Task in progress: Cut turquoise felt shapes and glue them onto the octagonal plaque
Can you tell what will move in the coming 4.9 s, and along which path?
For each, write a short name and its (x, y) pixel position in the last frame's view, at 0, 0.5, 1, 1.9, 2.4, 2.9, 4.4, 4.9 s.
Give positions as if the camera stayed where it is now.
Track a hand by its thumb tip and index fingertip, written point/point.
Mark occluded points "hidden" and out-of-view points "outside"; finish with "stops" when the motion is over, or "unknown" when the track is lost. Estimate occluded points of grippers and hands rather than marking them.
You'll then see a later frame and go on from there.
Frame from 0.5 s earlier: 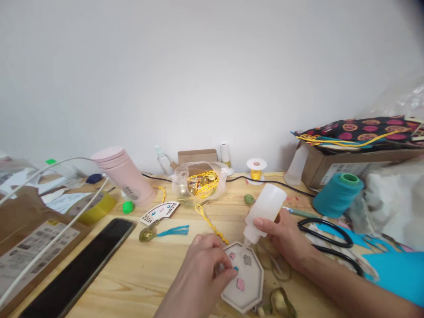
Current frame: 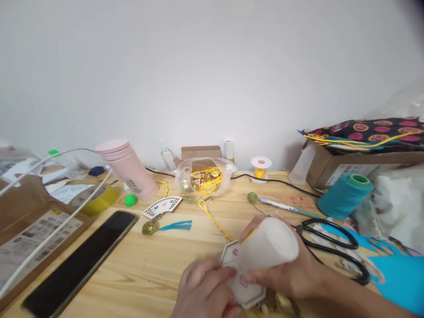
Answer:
translucent white glue bottle: (268, 223) (266, 237) (266, 238) (266, 237) (267, 241) (266, 243) (269, 216) (270, 214)
left hand: (234, 303)/(229, 301) (236, 302)/(230, 305) (237, 303)/(229, 307) (245, 315)/(238, 309) (243, 315)/(243, 299) (244, 315)/outside unknown

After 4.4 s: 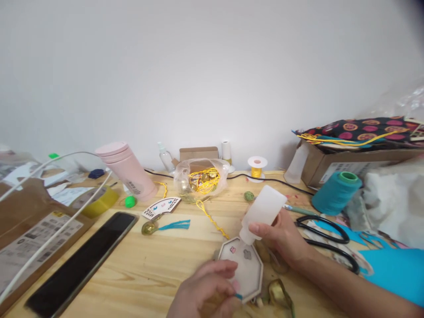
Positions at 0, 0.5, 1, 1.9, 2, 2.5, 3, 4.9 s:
translucent white glue bottle: (262, 213) (263, 212) (264, 211) (265, 210) (265, 210) (266, 209) (270, 204) (267, 206)
right hand: (249, 227)/(248, 214) (249, 225)/(250, 214) (251, 224)/(251, 212) (252, 222)/(252, 213) (252, 222)/(252, 213) (253, 220)/(253, 210) (270, 193)/(262, 196) (268, 199)/(260, 199)

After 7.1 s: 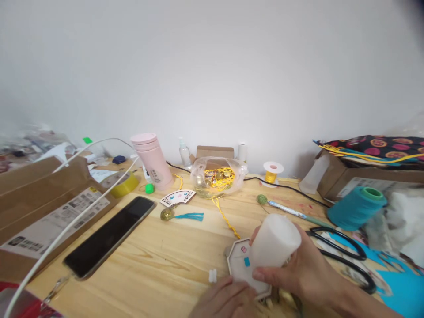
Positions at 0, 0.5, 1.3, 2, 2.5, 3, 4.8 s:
translucent white glue bottle: (274, 244) (275, 251) (274, 243) (273, 241) (284, 216) (283, 214) (292, 209)
left hand: outside/(252, 294) (250, 316)/(253, 295) (255, 314)/(254, 295) (247, 309)/(252, 293) (246, 279)/(245, 287) (248, 271)/(250, 281) unknown
right hand: (257, 272)/(258, 240) (258, 283)/(258, 248) (259, 274)/(259, 240) (261, 273)/(258, 239) (276, 223)/(269, 218) (275, 221)/(270, 214) (298, 199)/(281, 200)

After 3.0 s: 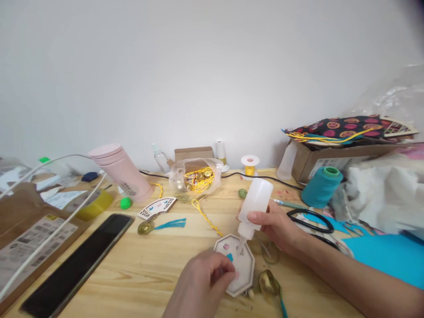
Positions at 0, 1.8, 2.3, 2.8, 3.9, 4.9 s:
translucent white glue bottle: (254, 207) (263, 200) (261, 202) (257, 208) (244, 236) (238, 243)
right hand: (246, 216)/(243, 210) (266, 190)/(254, 193) (264, 193)/(253, 195) (259, 198)/(249, 200) (220, 260)/(229, 234) (215, 267)/(229, 233)

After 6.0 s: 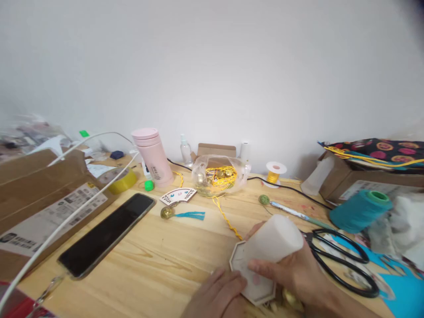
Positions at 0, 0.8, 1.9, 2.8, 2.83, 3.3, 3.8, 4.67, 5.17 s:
translucent white glue bottle: (272, 243) (285, 215) (290, 212) (290, 211) (291, 211) (290, 212) (292, 210) (298, 205) (290, 224)
small pale grey felt piece: hidden (238, 274) (241, 268) (241, 264) (241, 264) (241, 264) (241, 264) hidden hidden
left hand: (231, 301)/(245, 285) (234, 276)/(244, 275) (239, 259)/(244, 270) (236, 253)/(240, 253) (234, 252)/(239, 251) (232, 286)/(241, 263) (237, 276)/(243, 261) (253, 253)/(258, 256) unknown
right hand: (250, 265)/(256, 237) (277, 216)/(272, 213) (281, 211)/(277, 208) (281, 210)/(278, 209) (281, 210)/(278, 209) (283, 211)/(278, 209) (289, 204)/(284, 204) (297, 197)/(288, 198) (270, 246)/(270, 225)

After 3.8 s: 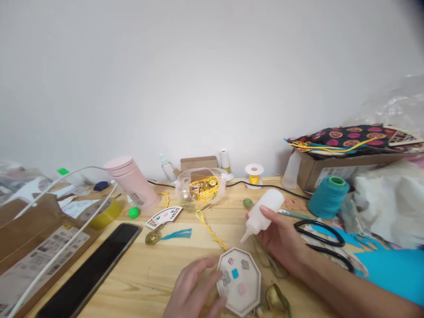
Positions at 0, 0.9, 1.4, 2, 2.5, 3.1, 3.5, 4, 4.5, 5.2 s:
translucent white glue bottle: (264, 212) (268, 206) (260, 227) (259, 237) (260, 237) (258, 238) (260, 232) (260, 232) (259, 236) (270, 208)
small pale grey felt piece: (245, 264) (246, 261) hidden hidden hidden hidden hidden hidden hidden (245, 274)
left hand: (222, 291)/(227, 274) (239, 262)/(243, 265) unknown
right hand: (259, 207)/(258, 207) (265, 199)/(260, 200) (243, 254)/(243, 231) (243, 264)/(247, 243) (243, 267)/(248, 244) (243, 265)/(248, 241) (244, 263)/(247, 235) (244, 264)/(246, 243) (243, 266)/(247, 248) (257, 211)/(257, 207)

